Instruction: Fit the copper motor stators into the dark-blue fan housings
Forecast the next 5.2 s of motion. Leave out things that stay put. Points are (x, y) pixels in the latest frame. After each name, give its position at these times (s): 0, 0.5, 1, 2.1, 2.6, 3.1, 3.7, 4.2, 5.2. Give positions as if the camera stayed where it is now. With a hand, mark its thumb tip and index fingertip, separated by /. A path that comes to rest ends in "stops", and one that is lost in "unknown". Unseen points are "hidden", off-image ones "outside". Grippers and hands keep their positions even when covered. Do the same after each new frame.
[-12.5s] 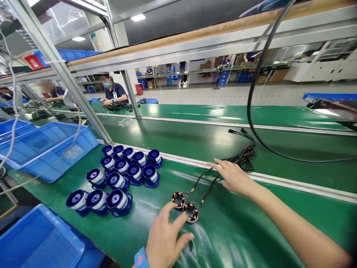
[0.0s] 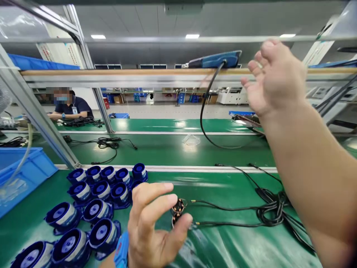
copper motor stator with black cord: (178, 205) (178, 205) (178, 205) (178, 205) (182, 201) (185, 197) (187, 186) (189, 184) (189, 184)
copper motor stator with black cord: (177, 220) (185, 219) (183, 218) (181, 225) (181, 225) (181, 225) (181, 225) (179, 225) (192, 211)
dark-blue fan housing: (135, 189) (135, 189) (135, 189) (145, 191) (162, 199) (185, 200) (188, 188) stops
dark-blue fan housing: (139, 173) (139, 173) (139, 173) (139, 173) (139, 173) (139, 173) (139, 173) (146, 177) (191, 217)
left hand: (181, 209)/(174, 200) (190, 233)/(188, 228) (188, 233)/(192, 234) (148, 195)/(147, 178) (166, 210)/(161, 187) (190, 214)/(185, 188) (195, 201)/(187, 181) (148, 182)/(147, 167) (201, 234)/(189, 190)
right hand: (276, 53)/(261, 46) (192, 212)/(193, 225) (196, 214)/(196, 224) (203, 203)/(196, 190) (185, 206)/(181, 194) (189, 203)/(186, 189) (194, 190)/(192, 173) (182, 238)/(177, 217) (207, 225)/(195, 197)

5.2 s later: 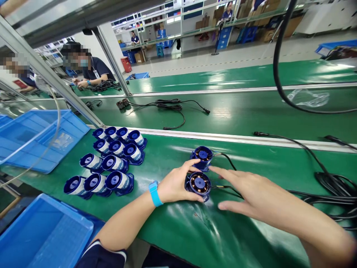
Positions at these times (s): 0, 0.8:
copper motor stator with black cord: (200, 182) (193, 178)
dark-blue fan housing: (199, 185) (193, 181)
left hand: (206, 205)/(202, 161) (200, 198)/(196, 167)
right hand: (217, 198)/(208, 169) (219, 183)/(211, 171)

